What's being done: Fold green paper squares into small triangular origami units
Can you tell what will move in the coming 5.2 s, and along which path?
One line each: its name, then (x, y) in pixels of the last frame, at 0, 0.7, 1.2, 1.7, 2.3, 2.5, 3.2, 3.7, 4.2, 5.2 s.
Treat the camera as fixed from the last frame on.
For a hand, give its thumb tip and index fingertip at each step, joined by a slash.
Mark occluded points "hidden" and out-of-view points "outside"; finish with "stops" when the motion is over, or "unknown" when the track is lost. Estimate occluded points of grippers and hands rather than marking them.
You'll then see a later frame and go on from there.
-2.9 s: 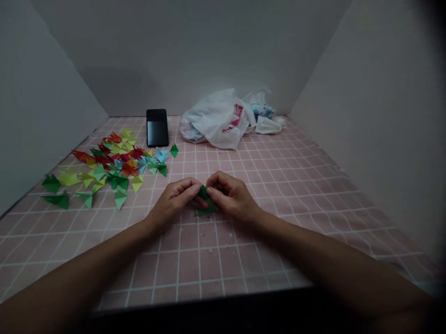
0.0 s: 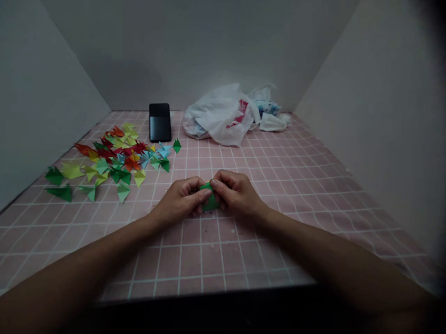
left hand: (215, 191)/(207, 197) (209, 189)/(205, 180) (204, 188)/(204, 181) (205, 188)/(206, 190) (206, 190)/(206, 194) (205, 190)/(206, 194) (206, 191)/(207, 196) (206, 192)/(207, 194) (206, 190)/(206, 187) (208, 185)/(205, 193)

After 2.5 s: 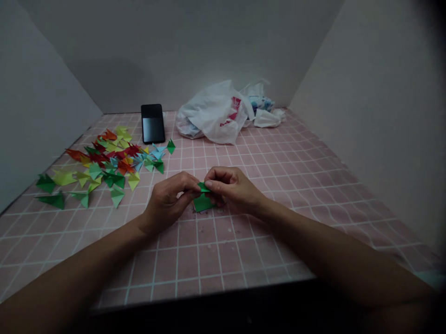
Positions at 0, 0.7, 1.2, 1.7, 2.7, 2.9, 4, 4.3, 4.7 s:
left hand: (199, 191)/(199, 195) (200, 192)/(200, 196) (200, 192)/(201, 195) (200, 190)/(200, 187) (201, 186)/(199, 194) (198, 181)/(194, 190) (203, 185)/(197, 188) (200, 182)/(197, 183) (199, 182)/(196, 182)

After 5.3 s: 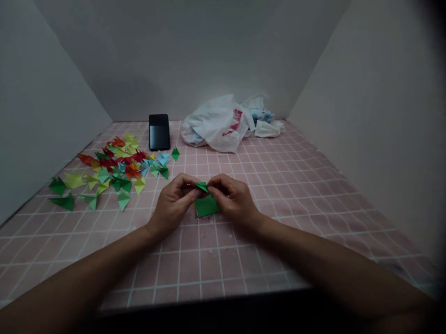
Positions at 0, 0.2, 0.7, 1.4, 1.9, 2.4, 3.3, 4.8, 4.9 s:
left hand: (205, 191)/(199, 187) (203, 189)/(197, 186) (201, 189)/(198, 185) (198, 190)/(203, 194) (201, 191)/(203, 195) (202, 192)/(203, 195) (201, 191)/(203, 195) (207, 195)/(204, 191) (207, 196)/(204, 191)

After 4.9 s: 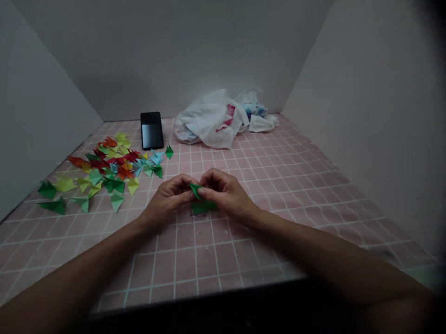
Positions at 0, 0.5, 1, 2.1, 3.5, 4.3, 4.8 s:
green folded origami paper: (195, 190) (196, 189) (196, 187) (194, 186) (194, 188) (196, 186) (198, 182)
left hand: (200, 193)/(197, 189) (200, 191)/(196, 190) (200, 189)/(195, 189) (198, 189)/(192, 188) (192, 190)/(192, 191) stops
right hand: (196, 192)/(202, 187) (196, 192)/(202, 190) (195, 193)/(201, 189) (200, 189)/(199, 189) (198, 191)/(196, 197) (204, 190)/(205, 197) (205, 182)/(208, 186)

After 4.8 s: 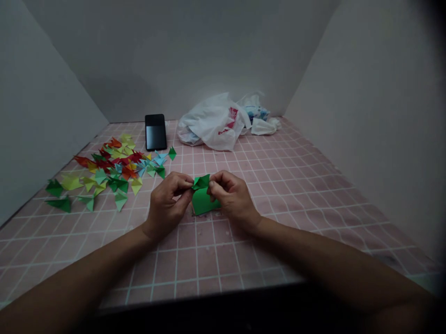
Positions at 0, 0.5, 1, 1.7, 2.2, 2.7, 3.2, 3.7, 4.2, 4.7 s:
green folded origami paper: (201, 183) (198, 185) (202, 184) (199, 187) (199, 188) (200, 188) (196, 190) (199, 191) (200, 194) (201, 198)
left hand: (193, 189)/(192, 192) (191, 189)/(195, 193) (192, 189)/(193, 193) (196, 187)/(189, 186) (198, 187)/(189, 185) (199, 190)/(193, 185) (197, 189)/(187, 181) (199, 190)/(193, 180) (201, 191)/(195, 183) (203, 190)/(198, 189)
right hand: (208, 183)/(210, 188) (202, 189)/(205, 189) (204, 185)/(211, 186) (207, 190)/(207, 185) (205, 194)/(208, 186) (204, 194)/(208, 186) (197, 196)/(204, 191) (198, 188)/(204, 190) (199, 191)/(204, 193) (199, 192)/(204, 193)

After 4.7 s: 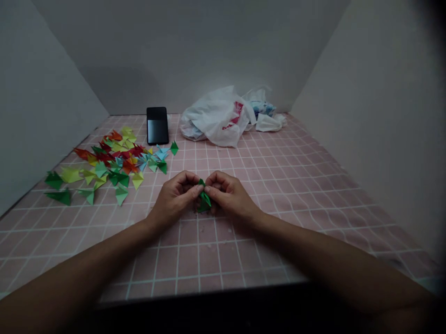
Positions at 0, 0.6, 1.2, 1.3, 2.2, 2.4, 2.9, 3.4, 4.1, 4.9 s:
right hand: (201, 188)/(207, 189) (202, 188)/(208, 189) (202, 189)/(208, 191) (202, 189)/(208, 191) (202, 183)/(212, 184) (232, 158)/(236, 155) (205, 186)/(206, 187) (203, 183)/(209, 190) (201, 184)/(208, 192) (200, 186)/(209, 194)

